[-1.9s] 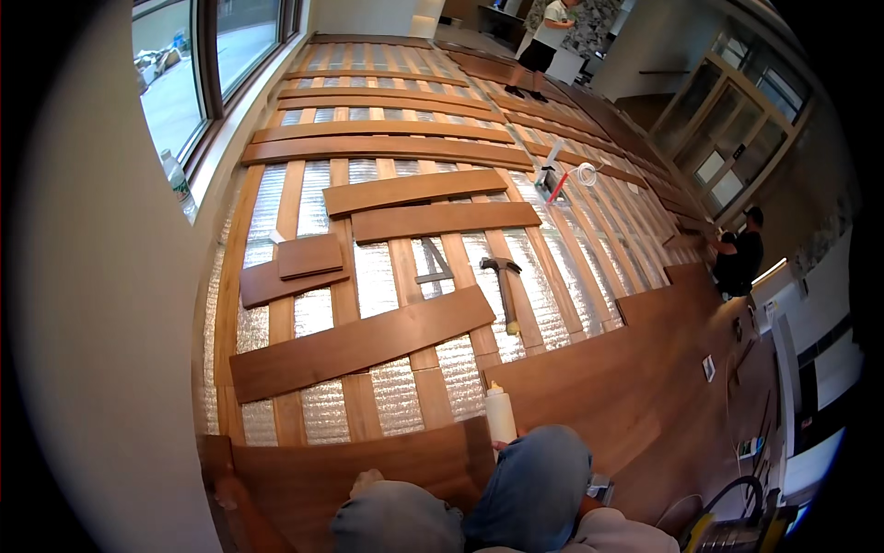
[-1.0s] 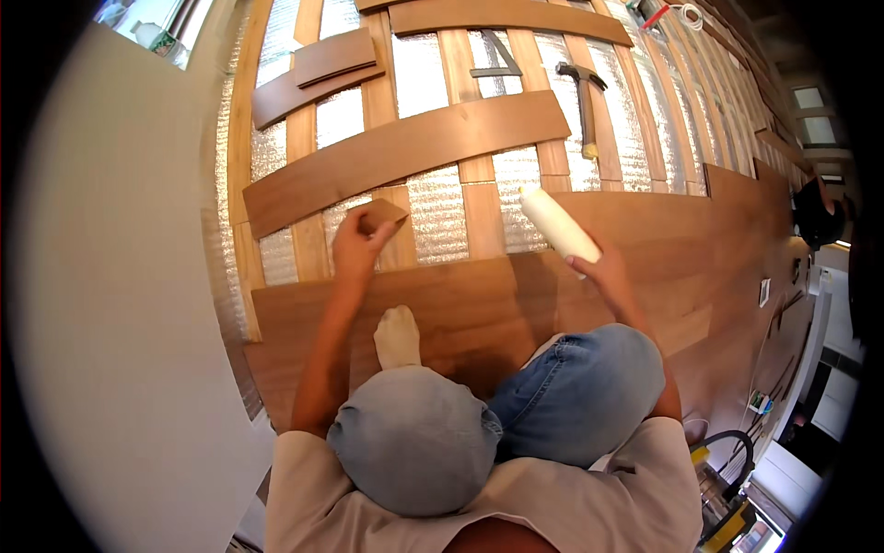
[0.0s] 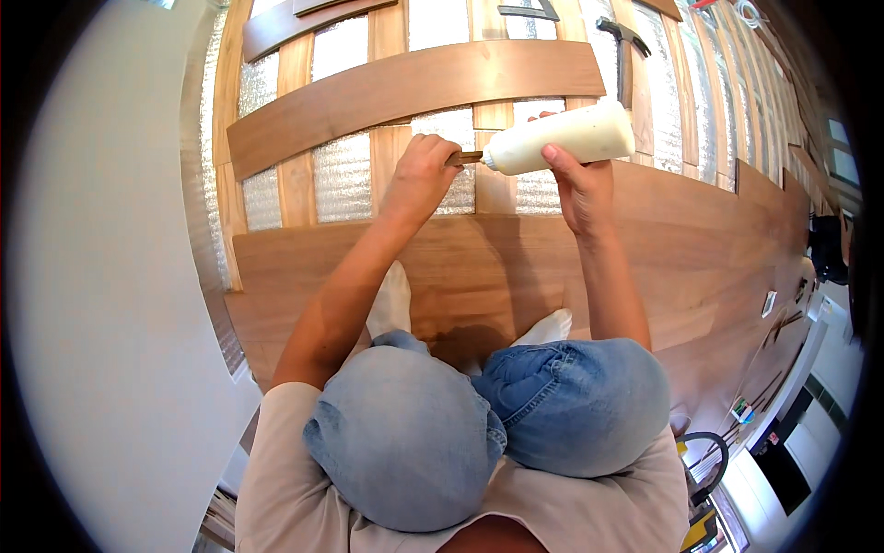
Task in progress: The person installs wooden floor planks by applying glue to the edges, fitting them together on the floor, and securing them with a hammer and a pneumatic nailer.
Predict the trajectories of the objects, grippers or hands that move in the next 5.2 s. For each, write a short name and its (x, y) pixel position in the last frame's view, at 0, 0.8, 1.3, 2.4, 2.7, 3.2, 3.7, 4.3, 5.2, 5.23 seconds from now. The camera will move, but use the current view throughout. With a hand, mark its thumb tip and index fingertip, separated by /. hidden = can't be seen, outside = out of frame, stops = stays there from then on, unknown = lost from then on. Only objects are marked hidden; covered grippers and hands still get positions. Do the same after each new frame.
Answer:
white glue bottle: (559, 140) (539, 150) (570, 154) (629, 183) (656, 202) (648, 203) stops
short wooden plank piece: (460, 159) (443, 167) (435, 169) (436, 156) (319, 184) (213, 251) (219, 248) (221, 251) (221, 265) (221, 266)
left hand: (460, 167)/(457, 152) (433, 176)/(431, 161) (431, 180)/(425, 159) (395, 175)/(387, 152) (303, 207)/(297, 188) (220, 265)/(210, 255) (236, 266)/(228, 244) (234, 231)/(231, 215) (238, 243)/(236, 229) (238, 243)/(236, 229)
right hand: (548, 148)/(559, 115) (540, 159)/(550, 127) (588, 161)/(587, 119) (649, 180)/(633, 165) (654, 198)/(645, 189) (627, 205)/(606, 204) (612, 193)/(606, 204) (545, 208)/(547, 207) (492, 214)/(494, 206) (491, 213)/(493, 206)

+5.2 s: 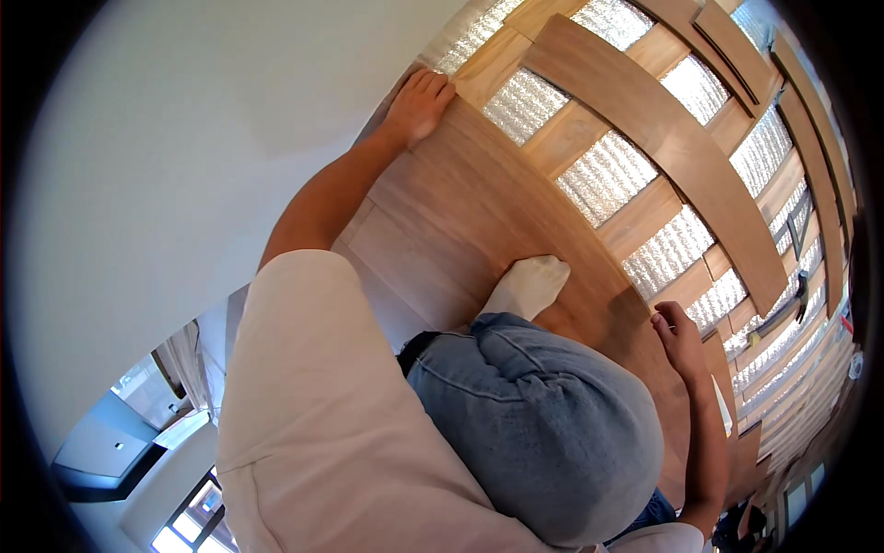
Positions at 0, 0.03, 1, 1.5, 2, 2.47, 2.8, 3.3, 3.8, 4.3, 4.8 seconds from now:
silver pneumatic nailer: (622, 473) (622, 473) (622, 473) (622, 473) (611, 458) (641, 424) (675, 379) (600, 168) (450, 70) (432, 67) (433, 68)
left hand: (442, 100)/(452, 87) (441, 99)/(452, 86) (452, 206)/(433, 173) (628, 296)/(643, 268) (624, 279)/(638, 251) (426, 183)/(400, 151) (434, 173)/(406, 140) (474, 169)/(474, 156) (521, 10)/outside (485, 25)/(477, 20) (492, 33)/(483, 29)
right hand: (656, 317)/(658, 310) (656, 317)/(658, 309) (671, 378)/(672, 372) (580, 427)/(576, 426) (595, 429)/(595, 431) (679, 282)/(666, 276) (665, 395)/(658, 395) (601, 158)/(610, 193) (419, 42)/(415, 48) (400, 49)/(401, 58) (412, 47)/(398, 65)

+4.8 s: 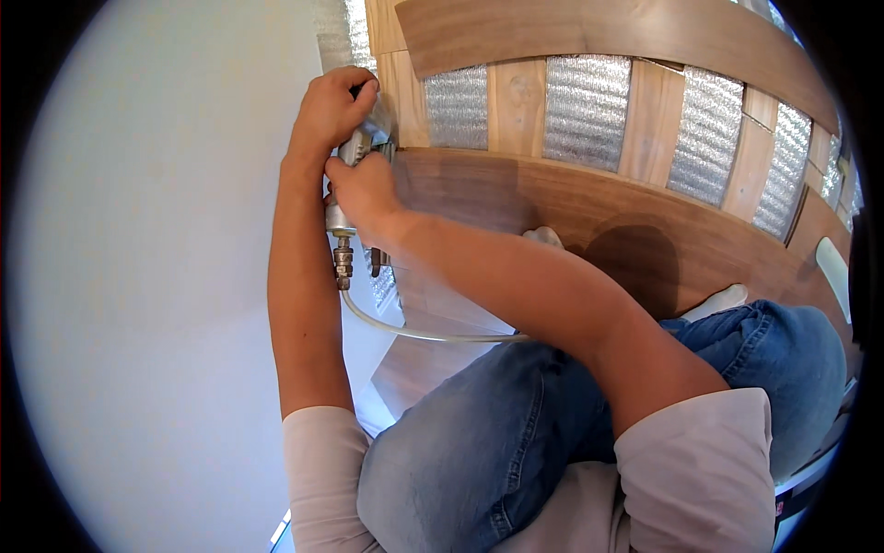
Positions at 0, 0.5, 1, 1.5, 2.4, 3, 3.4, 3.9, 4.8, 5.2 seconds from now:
white glue bottle: (834, 276) (834, 276) (834, 276) (834, 276) (834, 276) hidden hidden hidden outside outside
long wooden floor plank: (646, 26) (646, 26) (646, 26) (672, 23) (691, 12) (662, 31) (639, 27) (638, 23) outside outside
silver pneumatic nailer: (352, 173) (349, 153) (771, 303) (778, 330) (781, 318) stops
left hand: (374, 86)/(370, 85) (257, 135)/(256, 107) (546, 87)/(540, 50) (577, 66)/outside (604, 7)/outside (506, 26)/(495, 12) (414, 42)/(405, 30) (402, 39)/(399, 22) (408, 26)/(404, 11) (403, 27)/(399, 12)
right hand: (330, 163)/(335, 185) (333, 183)/(365, 154) (729, 312)/(759, 237) (746, 327)/(784, 328) (807, 284)/(823, 293) (839, 256)/(848, 244) unknown

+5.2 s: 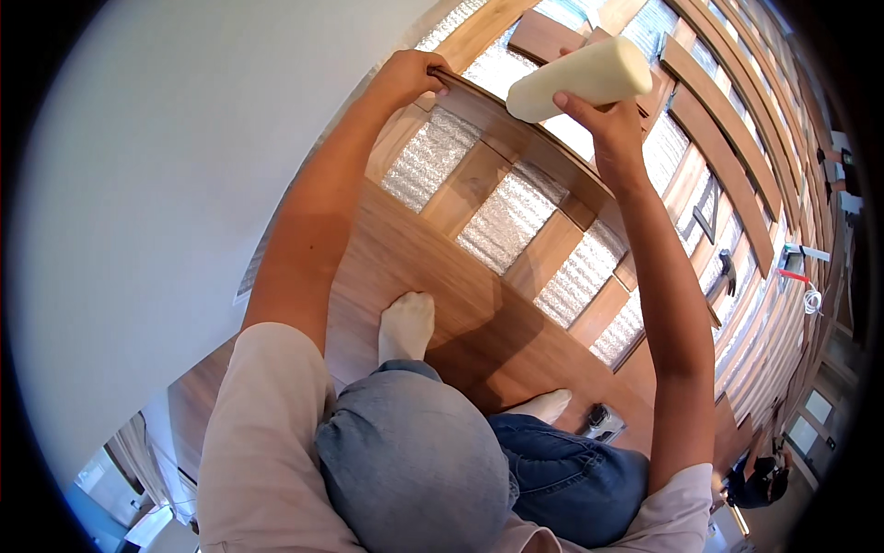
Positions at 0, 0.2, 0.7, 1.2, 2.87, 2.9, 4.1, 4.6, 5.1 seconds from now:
white glue bottle: (577, 80) (573, 75) (568, 76) (566, 78) (710, 369) (710, 368) (699, 360) (708, 371) (708, 371)
long wooden floor plank: (562, 160) (562, 161) (559, 157) (555, 157) (620, 232) (621, 231) (631, 239) (627, 275) (581, 260)
left hand: (440, 88)/(446, 76) (443, 88)/(449, 76) (440, 89)/(449, 78) (438, 85)/(445, 75) (594, 197)/(596, 186) (595, 196)/(596, 185) (598, 206)/(606, 198) (574, 247)/(581, 249) (604, 229)/(591, 204)
right hand: (559, 97)/(570, 63) (553, 99)/(569, 52) (549, 85)/(576, 58) (544, 79)/(580, 56) (711, 376)/(711, 367) (712, 375)/(712, 365) (690, 355)/(689, 343) (673, 344)/(653, 329) (642, 358)/(641, 349)

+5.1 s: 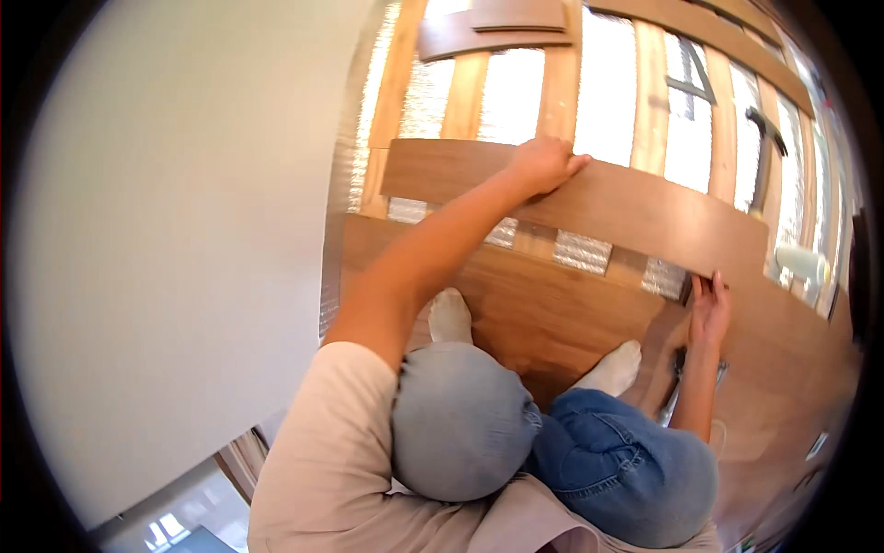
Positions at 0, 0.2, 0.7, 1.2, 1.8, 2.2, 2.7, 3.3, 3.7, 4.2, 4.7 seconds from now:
long wooden floor plank: (594, 200) (592, 207) (569, 220) (572, 233) (568, 231) (560, 232) (552, 223) (544, 220) (538, 213) (543, 214) (534, 227)
claw hammer: (764, 159) (764, 159) (764, 159) (764, 159) (764, 159) (764, 159) (771, 159) (765, 210) (638, 141) (568, 139) (574, 141)
left hand: (588, 158)/(569, 143) (593, 164)/(559, 168) (524, 166)/(490, 172) (526, 178)/(490, 185) (526, 180)/(495, 187) (534, 179)/(508, 182) (542, 186)/(516, 183) (526, 179)/(521, 170) (490, 178)/(488, 173) stops
right hand: (720, 278)/(716, 269) (718, 279)/(716, 268) (656, 276)/(640, 293) (645, 282)/(631, 304) (646, 283)/(632, 305) (719, 239)/(708, 253) (767, 174)/(768, 188) (757, 205)/(760, 209) (637, 152)/(645, 144) (573, 145)/(573, 131) (583, 151)/(583, 138)

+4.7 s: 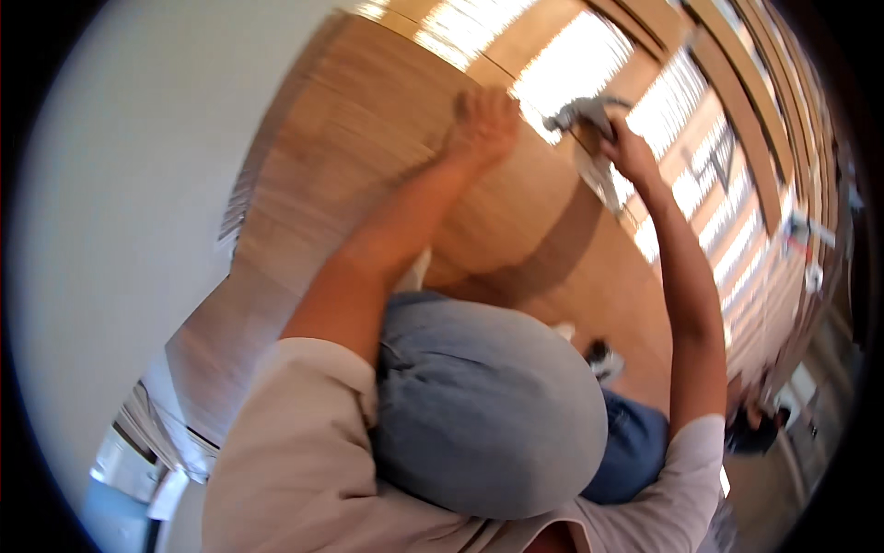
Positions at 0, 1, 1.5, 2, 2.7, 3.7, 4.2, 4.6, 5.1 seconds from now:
long wooden floor plank: (518, 180) (514, 183) (520, 182) (497, 172) (521, 175) (506, 175) stops
silver pneumatic nailer: (602, 362) (602, 362) (602, 362) (602, 362) (602, 362) (602, 362) (602, 362) (585, 369) (619, 357)
claw hammer: (601, 129) (680, 254) (682, 243) (639, 154) (604, 132) (638, 160) stops
left hand: (513, 117)/(510, 111) (511, 105)/(510, 98) (515, 108)/(508, 104) (513, 112)/(509, 106) (525, 116)/(523, 106) (512, 107)/(512, 92) (518, 147)/(527, 118) (446, 289)/(471, 273) (402, 190)/(402, 186)
right hand: (604, 143)/(610, 133) (675, 262)/(679, 257) (675, 249)/(678, 243) (639, 165)/(643, 154) (610, 149)/(613, 138) (651, 285)/(649, 277) (661, 297)/(659, 288) (558, 376)/(575, 379) (595, 373)/(602, 367)

